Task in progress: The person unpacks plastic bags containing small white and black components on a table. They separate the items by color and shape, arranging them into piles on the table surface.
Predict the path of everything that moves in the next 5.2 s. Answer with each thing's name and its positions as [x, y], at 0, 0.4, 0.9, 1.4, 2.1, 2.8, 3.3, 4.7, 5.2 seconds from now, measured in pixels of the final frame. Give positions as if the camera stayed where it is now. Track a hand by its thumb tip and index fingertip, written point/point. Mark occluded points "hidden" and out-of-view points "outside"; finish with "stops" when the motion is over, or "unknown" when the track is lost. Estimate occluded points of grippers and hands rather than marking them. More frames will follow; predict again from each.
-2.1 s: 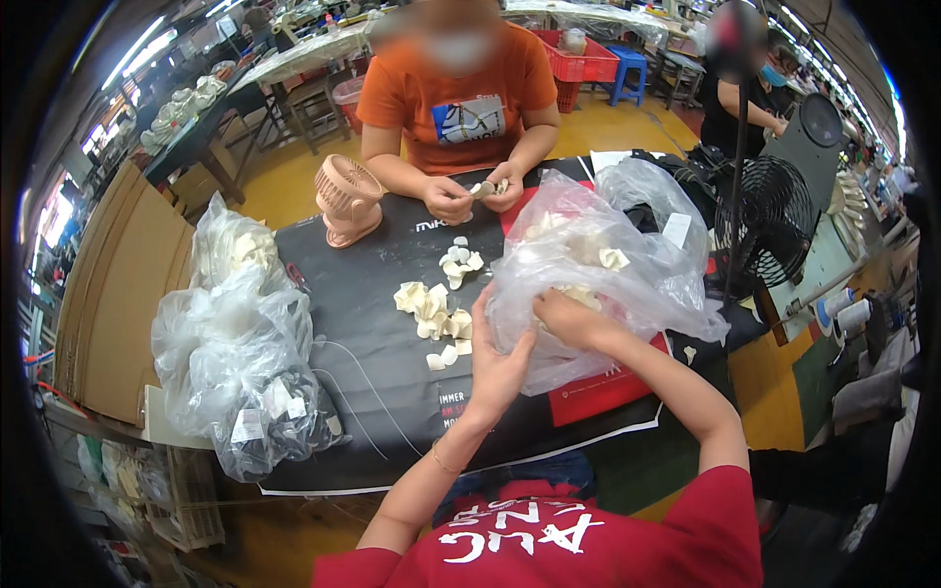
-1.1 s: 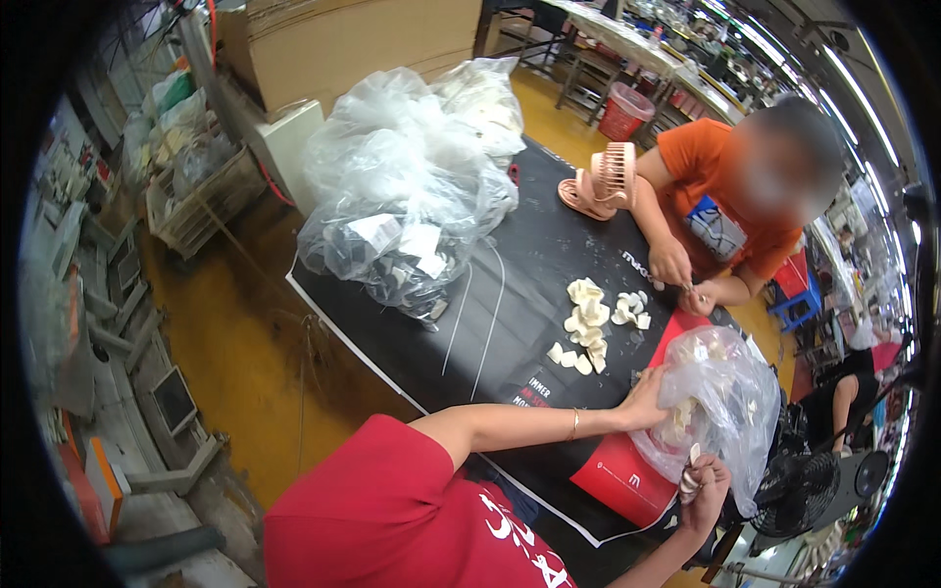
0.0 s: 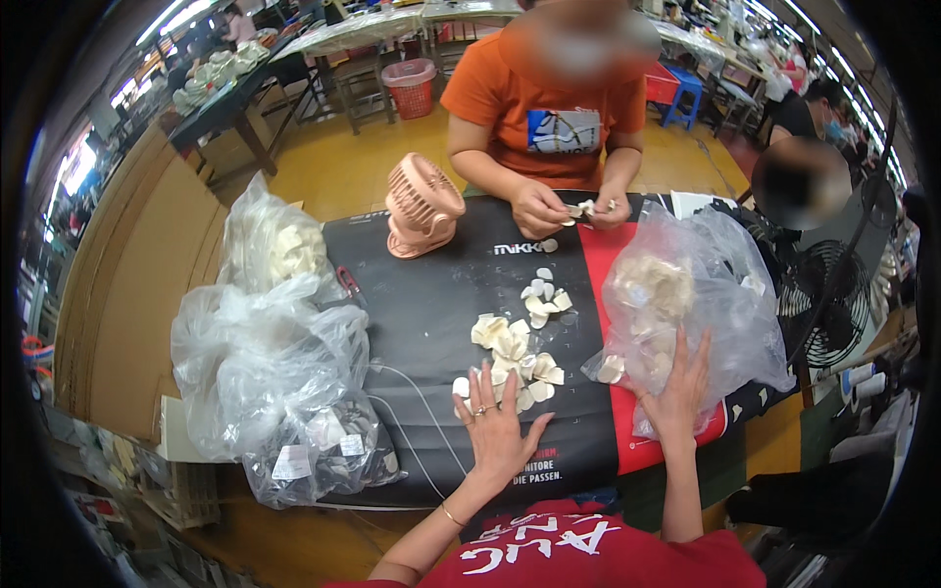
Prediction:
clear plastic bag of white pieces: [673, 312] [663, 257] [646, 234] [671, 258] [664, 250] [664, 250] [664, 250] [661, 249] [651, 244]
clear plastic bag of black pieces: [735, 272] [735, 272] [735, 272] [735, 272] [735, 272] [735, 272] [735, 272] [721, 322] [723, 323]
pile of cream-white pieces: [507, 357] [507, 360] [517, 362] [522, 370] [522, 370] [498, 297] [494, 309] stops
left hand: [546, 417]/[511, 374] [517, 417]/[482, 380] [514, 412]/[478, 372] [542, 412]/[501, 374] [638, 338]/[662, 294] [505, 326]/[466, 284] [629, 389]/[654, 370] [679, 349]/[671, 335] [688, 314]/[695, 292]
right hand: [636, 375]/[677, 329] [662, 263]/[666, 231] [630, 231]/[643, 202] [660, 296]/[668, 265] [648, 388]/[658, 365] [511, 323]/[513, 282] [705, 346]/[705, 337] [711, 312]/[725, 296] [717, 340]/[725, 319]

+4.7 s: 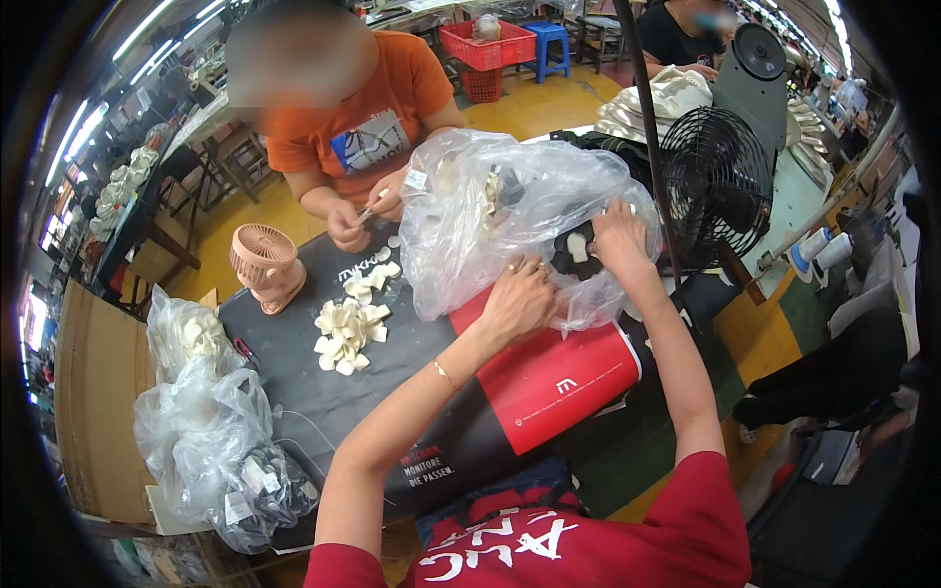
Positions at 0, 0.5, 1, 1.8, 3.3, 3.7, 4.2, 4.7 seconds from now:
clear plastic bag of black pieces: [591, 257] [598, 255] [603, 262] [602, 267] [601, 272] [591, 276] [570, 281] [570, 281]
bunch of flat black pieces: [576, 253] [586, 243] [592, 250] [589, 255] [580, 248] [435, 391] [388, 405] [378, 406]
left hand: [557, 303]/[545, 290] [561, 261]/[561, 236] [564, 278]/[580, 221] [566, 272]/[588, 226] [573, 226]/[574, 227] [440, 368]/[437, 358] [389, 401]/[369, 379] [364, 412]/[318, 392]
right hand: [589, 249]/[599, 226] [605, 276]/[605, 251] [608, 281]/[608, 251] [616, 301]/[611, 283] [612, 305]/[608, 281] [621, 294]/[621, 281] [436, 417]/[433, 397] [460, 373]/[450, 341]

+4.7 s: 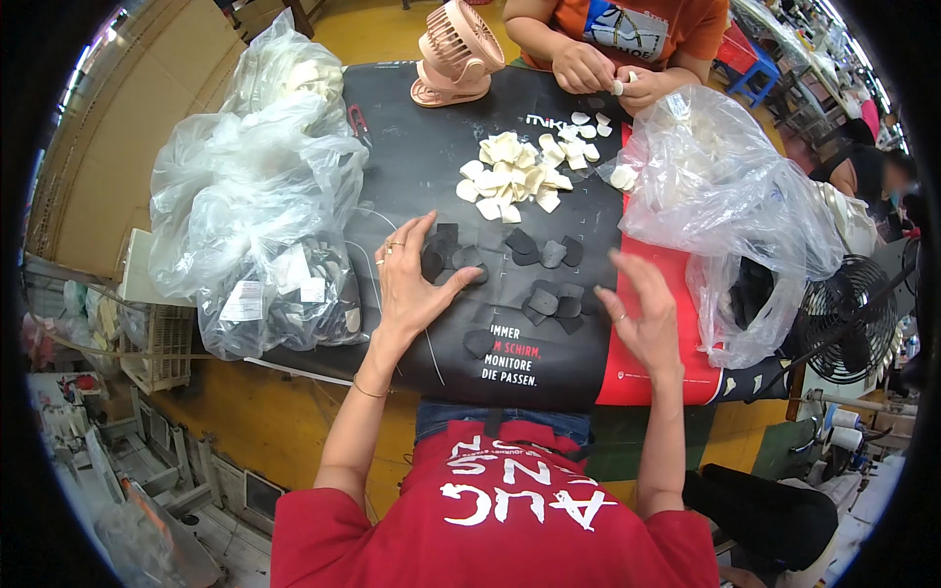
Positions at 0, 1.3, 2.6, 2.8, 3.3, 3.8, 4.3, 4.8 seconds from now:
clear plastic bag of white pieces: [709, 169] [709, 169] [742, 168] [730, 166] [730, 164] [744, 167] [744, 167] [754, 156]
clear plastic bag of black pieces: [747, 294] [754, 305] [756, 286] [755, 289] [747, 282] [771, 273] stops
clump of flat black pieces: hidden [745, 297] [728, 267] [728, 267] [810, 273] [673, 250] [621, 257] [625, 253]
left hand: [470, 266]/[433, 215] [664, 332]/[677, 310] [688, 259]/[708, 218] [673, 266]/[700, 227] [684, 264]/[699, 225] [660, 203]/[658, 213] [629, 239]/[619, 227] [628, 239]/[617, 230]
right hand: [602, 295]/[616, 259] [745, 300]/[754, 285] [713, 285]/[732, 263] [726, 281]/[737, 260] [799, 273]/[810, 274] [675, 247]/[687, 229] [655, 217]/[665, 184] [731, 177]/[753, 154]

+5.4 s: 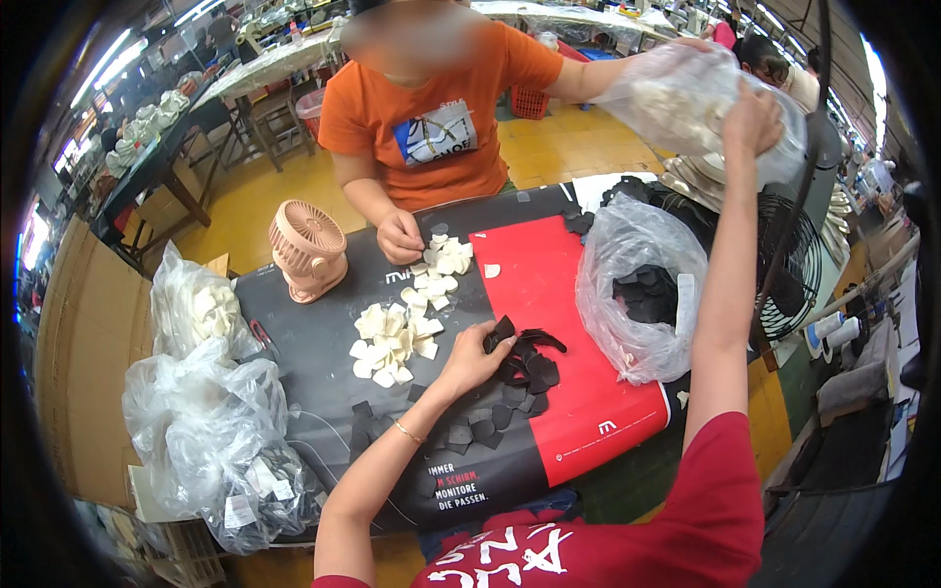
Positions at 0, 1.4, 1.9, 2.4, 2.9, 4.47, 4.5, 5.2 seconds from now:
clear plastic bag of white pieces: [691, 103] [708, 186] stops
small stack of black pieces: [578, 222] [570, 239] [550, 283] [569, 272] [561, 278] [551, 293] [551, 292] [540, 284]
left hand: [511, 338]/[505, 335] [519, 346]/[494, 310] outside/[525, 557] unknown
right hand: [744, 95]/[742, 78] [575, 247]/[561, 210] [555, 286]/[544, 254] [581, 270]/[565, 236] [571, 281]/[559, 242] [568, 284]/[555, 277] [571, 283]/[558, 276] [547, 295]/[549, 290]

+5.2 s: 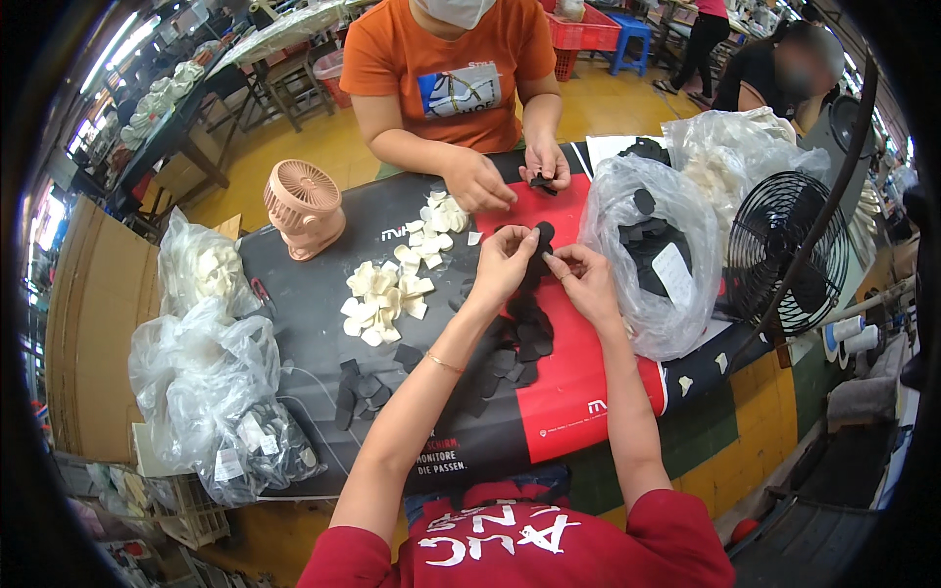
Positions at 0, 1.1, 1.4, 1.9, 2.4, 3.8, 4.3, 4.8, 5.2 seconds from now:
pile of cream-white pieces: [384, 300] [384, 300] [384, 300] [384, 300] [384, 300] [373, 293] [334, 281] [322, 302] [322, 302]
small stack of black pieces: [540, 247] [549, 280] stops
small flat black piece: hidden [422, 409] [460, 407] [405, 426] [407, 434] [418, 438] stops
small flat black piece: hidden hidden [517, 388] [542, 375] [500, 394] [509, 394] [509, 394] [509, 394] [498, 403]
left hand: [532, 230]/[533, 237] [439, 421]/[425, 398] [491, 403]/[483, 386] [445, 405]/[444, 400] [447, 419]/[439, 405] [453, 309]/[441, 276] [370, 292]/[364, 270] [461, 396]/[452, 370] [453, 371]/[444, 357]
right hand: [548, 259]/[551, 254] [469, 412]/[465, 386] [513, 400]/[511, 377] [527, 403]/[544, 373] [516, 401]/[526, 392] [529, 393]/[540, 390] [528, 394]/[535, 391] [534, 396]/[539, 389] [499, 409]/[501, 398]

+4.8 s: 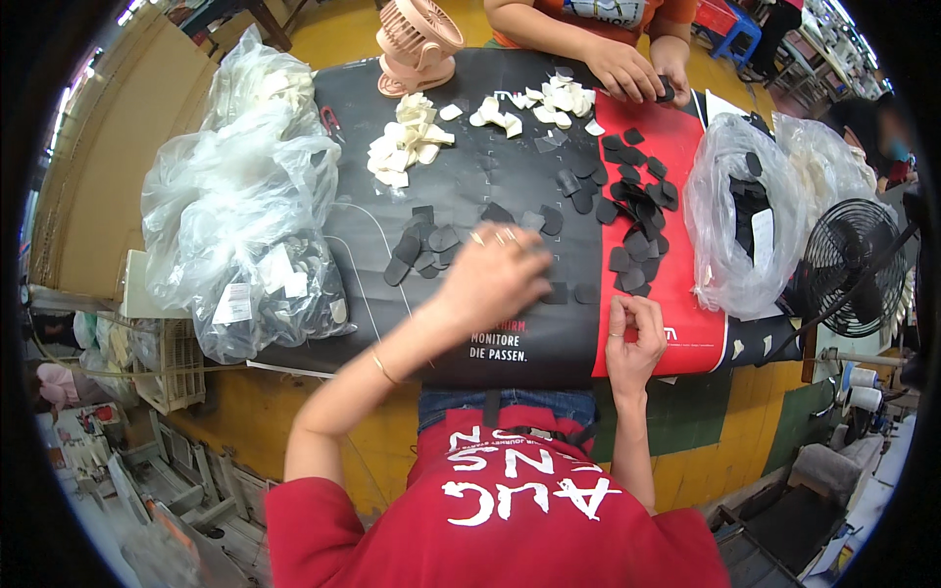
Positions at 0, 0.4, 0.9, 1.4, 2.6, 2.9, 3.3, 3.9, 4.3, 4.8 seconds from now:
small flat black piece: [554, 293] [554, 293] [554, 293] [554, 293] [554, 293] [554, 293] [554, 293] [496, 294] stops
small flat black piece: [587, 294] [573, 300] hidden hidden hidden [581, 297] [552, 274] hidden hidden hidden
small flat black piece: [531, 222] [531, 222] [546, 266] [548, 267] [532, 240] [534, 239] [522, 234] [497, 296] [496, 305] [501, 309]
left hand: [536, 281]/[537, 249] [536, 251]/[530, 234] [529, 276]/[532, 261] [543, 287]/[543, 266] [519, 253]/[518, 239] [519, 241]/[522, 240] [503, 238]/[507, 233] [498, 318]/[495, 285] [498, 319]/[492, 294] [507, 321]/[497, 305]
right hand: [611, 303]/[617, 299] [572, 307]/[578, 296] [552, 285]/[557, 271] [557, 289]/[555, 270] [588, 275]/[590, 269] [599, 260]/[614, 250] [550, 275]/[556, 270] [525, 330]/[534, 297] [536, 330]/[545, 308] [546, 303]/[550, 296]

